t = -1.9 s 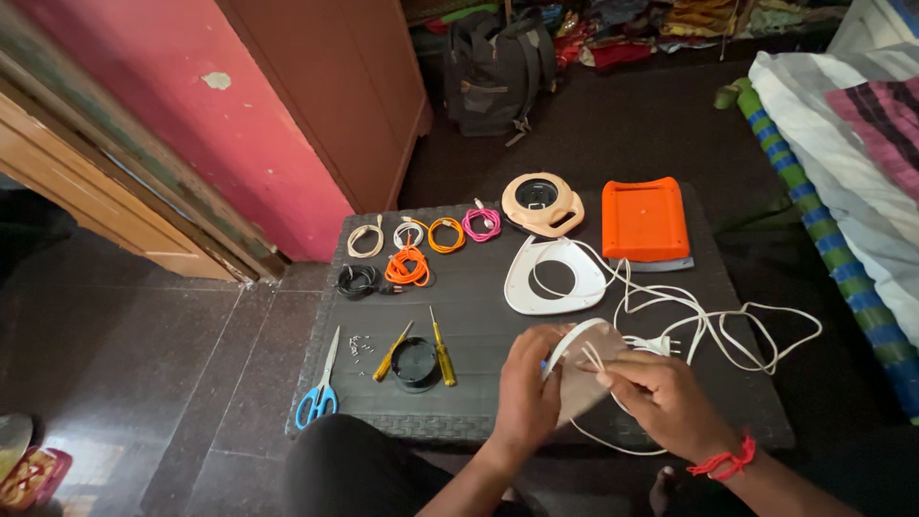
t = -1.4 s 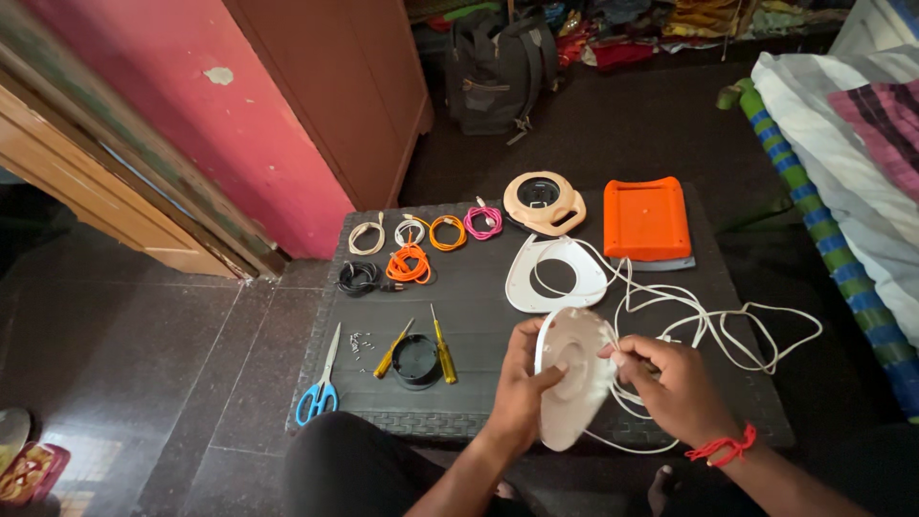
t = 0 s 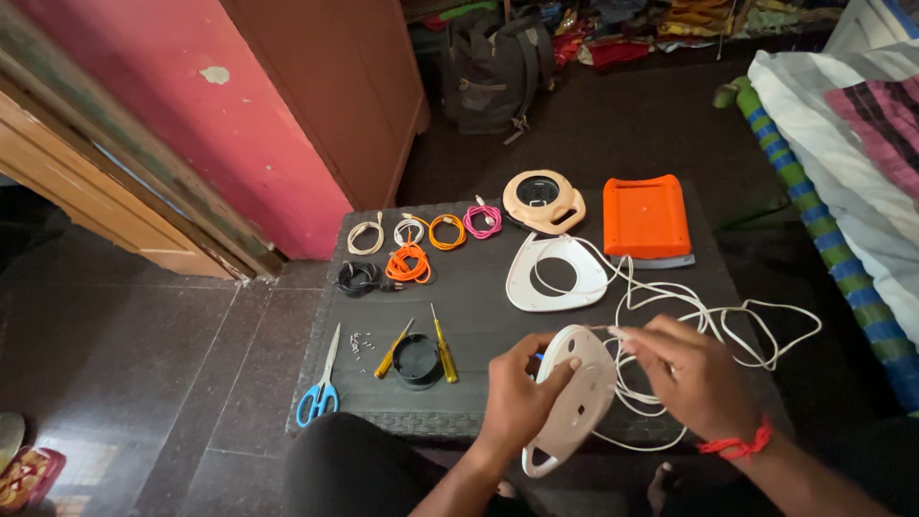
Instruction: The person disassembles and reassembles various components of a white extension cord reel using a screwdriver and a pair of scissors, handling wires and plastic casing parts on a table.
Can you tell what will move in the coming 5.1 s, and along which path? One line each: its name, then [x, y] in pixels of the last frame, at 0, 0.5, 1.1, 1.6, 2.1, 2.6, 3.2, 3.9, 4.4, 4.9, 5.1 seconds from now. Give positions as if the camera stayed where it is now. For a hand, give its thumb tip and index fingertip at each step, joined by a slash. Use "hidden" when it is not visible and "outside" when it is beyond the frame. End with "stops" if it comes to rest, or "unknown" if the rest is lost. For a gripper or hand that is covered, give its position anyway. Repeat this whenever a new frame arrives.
white reel back casing with handle: [572, 398] [597, 406] [589, 397] [602, 412] [608, 403] [599, 387] [576, 377] [595, 381] [639, 438] [636, 413] [626, 397]
white power cord with plug: [686, 316] [690, 313] [680, 311] [684, 304] [684, 304] [680, 307] [683, 311] [716, 333] [693, 353] [716, 385] [701, 379]
left hand: [577, 364]/[565, 345] [588, 368]/[588, 351] [575, 359]/[570, 335] [581, 364]/[583, 341] [581, 368]/[594, 352] [581, 364]/[584, 346] [574, 362]/[573, 357] [546, 329]/[553, 337] [487, 269]/[497, 271] [588, 354]/[576, 329] [606, 372]/[590, 352]
right hand: [629, 348]/[620, 331] [605, 358]/[584, 334] [627, 332]/[623, 316] [601, 355]/[589, 339] [607, 353]/[608, 340] [606, 358]/[588, 339] [602, 366]/[585, 347] [598, 397]/[615, 349] [641, 390]/[627, 369] [696, 342]/[671, 336] [697, 335]/[677, 330]

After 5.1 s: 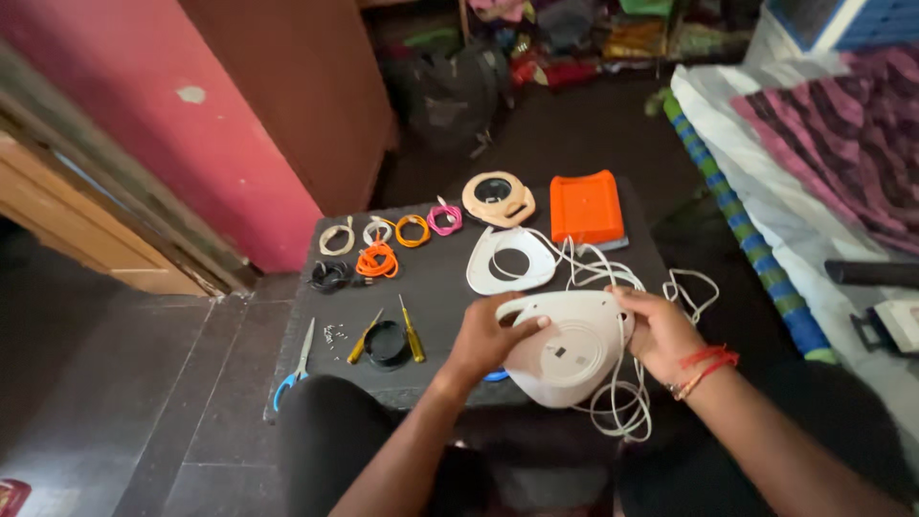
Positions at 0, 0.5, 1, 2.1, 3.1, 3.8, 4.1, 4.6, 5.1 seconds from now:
white reel back casing with handle: [566, 346] [546, 321] [492, 330] [620, 331] [603, 349] [599, 357] [568, 372] [569, 399] [658, 316]
white power cord with plug: [629, 330] [620, 325] [614, 299] [589, 290] [599, 278] [596, 281] [629, 287] [611, 296] [565, 316]
round blue socket plate: [497, 366] [497, 366] [497, 366] [497, 366] [505, 301] [460, 279] [453, 283] stops
left hand: [544, 319]/[533, 307] [521, 287]/[523, 286] [455, 293]/[464, 292] [566, 351]/[566, 315] [520, 321]/[493, 281] [500, 295]/[478, 253] [548, 359]/[561, 328] [532, 329]/[537, 332] [431, 295]/[441, 301]
right hand: [624, 293]/[608, 292] [657, 269]/[653, 273] [674, 233]/[656, 246] [641, 258]/[637, 267] [623, 267]/[612, 280] [612, 269]/[600, 287] [593, 268]/[566, 299] [569, 279]/[537, 308] [710, 214]/[650, 239]

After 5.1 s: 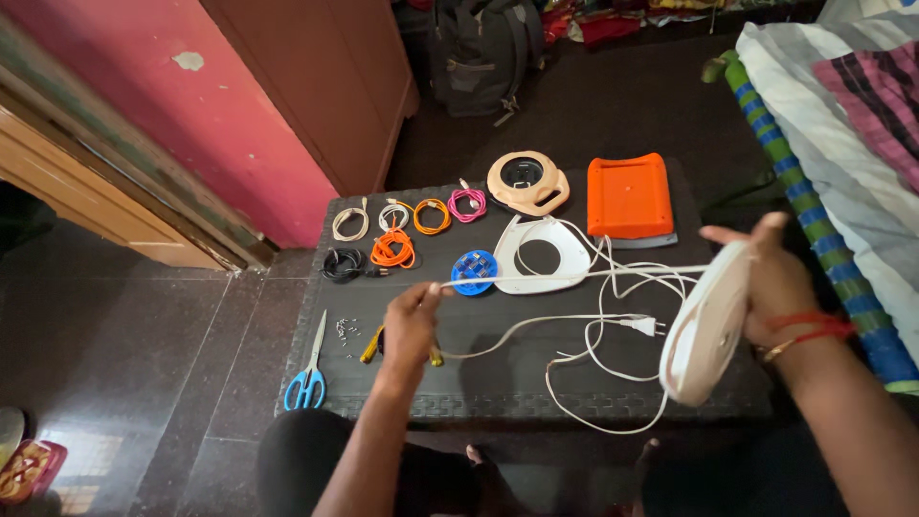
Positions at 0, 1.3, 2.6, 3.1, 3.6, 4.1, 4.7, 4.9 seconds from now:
white reel back casing with handle: [708, 325] [667, 370] [569, 341] [684, 277] [572, 328] [569, 340] [560, 345] [555, 339]
white power cord with plug: [596, 319] [584, 327] [598, 300] [596, 326] [555, 365] [525, 361] [522, 378] [524, 385]
black plastic ring: [400, 344] [400, 344] [400, 344] [400, 344] [417, 331] [430, 321] [413, 315] [418, 305]
long yellow screwdriver: [434, 349] [434, 349] [434, 349] [434, 349] [413, 309] [455, 312] [446, 302] [447, 307]
short yellow screwdriver: [373, 343] [373, 343] [373, 343] [373, 343] [370, 345] [395, 329] [388, 308] [388, 308]
left hand: [443, 291]/[455, 297] [502, 344]/[502, 336] [557, 332]/[560, 338] [585, 376]/[588, 386] [448, 334]/[404, 302] [445, 344]/[400, 316] [467, 372]/[426, 313] [470, 408]/[448, 348]
right hand: [785, 207]/[703, 232] [681, 250]/[657, 270] [593, 376]/[567, 313] [702, 265]/[711, 265] [584, 318]/[578, 300] [577, 326]/[572, 305] [572, 326]/[569, 309] [564, 320]/[564, 307]

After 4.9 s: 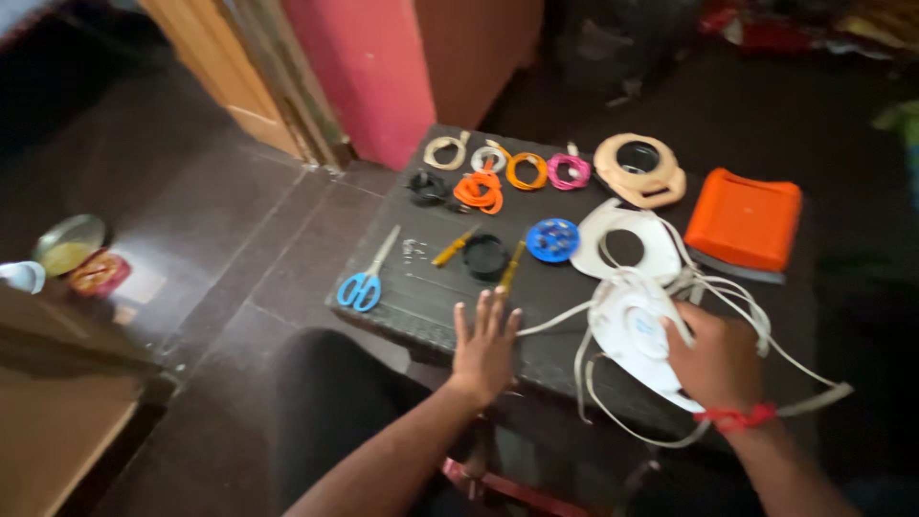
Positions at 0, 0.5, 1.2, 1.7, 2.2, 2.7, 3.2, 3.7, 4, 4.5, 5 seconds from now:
white reel back casing with handle: [642, 335] [646, 336] [635, 332] [684, 325] [755, 319] [668, 324] [668, 323] [823, 307] [688, 312] [666, 313] [723, 309]
white power cord with plug: [592, 366] [660, 371] [705, 313] [703, 321] [669, 339] [677, 351] [660, 355] [679, 337] [657, 349] [650, 351] [651, 343]
left hand: [516, 367]/[517, 305] [518, 374]/[524, 322] [610, 312]/[615, 332] [637, 336]/[636, 332] [622, 403]/[617, 405] [645, 325]/[645, 341] [637, 322]/[628, 308] [593, 371]/[595, 356] [643, 345]/[646, 320] [639, 330]/[646, 347] [602, 358]/[609, 331]
right hand: [660, 320]/[665, 308] [659, 319]/[657, 302] [655, 338]/[649, 316] [710, 334]/[707, 316] [784, 311]/[798, 292] [687, 341]/[685, 310] [683, 339]/[680, 307] [844, 319]/[852, 298] [713, 332]/[711, 305] [699, 347]/[687, 310] [738, 325]/[733, 296]

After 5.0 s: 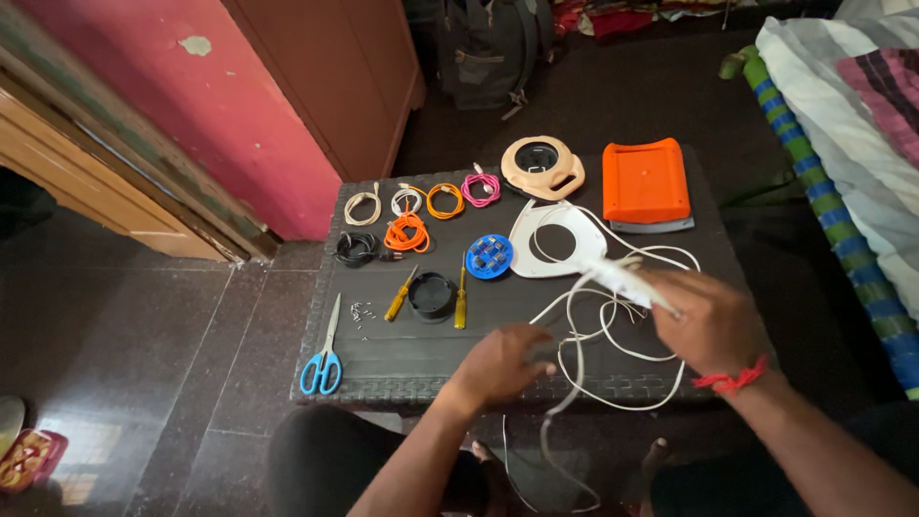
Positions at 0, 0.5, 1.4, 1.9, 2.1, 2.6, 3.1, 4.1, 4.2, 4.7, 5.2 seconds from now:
white reel back casing with handle: [632, 286] [586, 306] [596, 299] [595, 303] [581, 317] [675, 263] [586, 307] [628, 282] [653, 272] [585, 312] [666, 275]
white power cord with plug: [589, 337] [574, 357] [571, 356] [561, 357] [560, 357] [582, 352] [566, 365] [556, 359] [557, 363] [548, 369] [583, 388]
left hand: [551, 369]/[550, 339] [562, 348]/[559, 349] [566, 367]/[568, 360] [560, 335]/[558, 312] [563, 319]/[577, 322] [546, 386]/[552, 359] [565, 331]/[560, 342] [561, 341]/[562, 353] [558, 362]/[554, 365] [566, 320]/[571, 318] [547, 375]/[543, 340]
right hand: [651, 295]/[635, 272] [613, 316]/[597, 293] [617, 312]/[608, 289] [616, 313]/[603, 287] [602, 323]/[586, 297] [696, 256]/[698, 242] [604, 316]/[591, 294] [648, 293]/[645, 268] [676, 273]/[676, 250] [613, 329]/[596, 300] [690, 281]/[687, 252]

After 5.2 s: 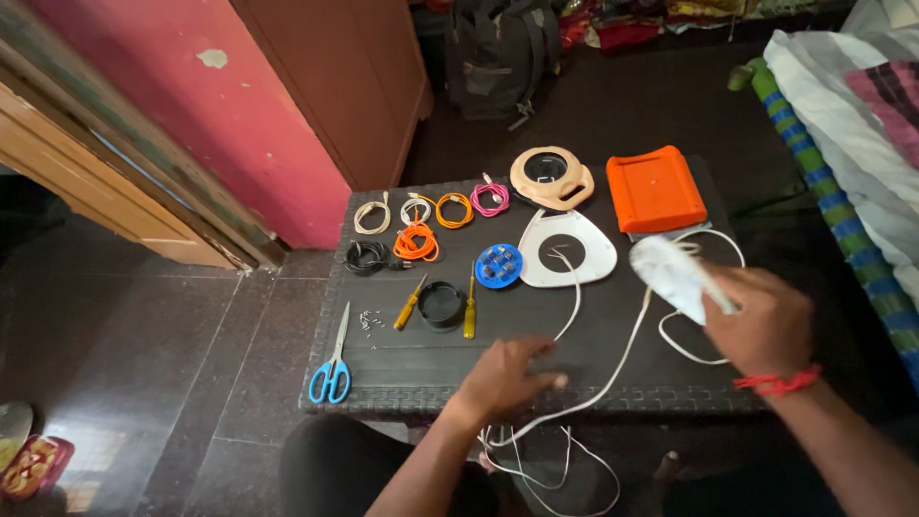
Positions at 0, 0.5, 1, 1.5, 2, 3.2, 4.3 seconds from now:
white reel back casing with handle: [681, 280] [614, 307] [643, 291] [675, 284] [608, 317] [606, 303] [683, 330]
white power cord with plug: [596, 395] [578, 379] [581, 392] [574, 393] [595, 395] [564, 400] [559, 415]
left hand: [559, 381]/[554, 345] [583, 343]/[582, 343] [582, 369]/[574, 319] [576, 368]/[571, 375] [589, 326]/[595, 316] [575, 328]/[582, 346] [554, 349]/[549, 329]
right hand: [705, 286]/[702, 257] [635, 315]/[626, 289] [667, 297]/[660, 276] [697, 275]/[703, 279] [622, 326]/[614, 303] [634, 323]/[621, 292] [700, 298]/[711, 290]

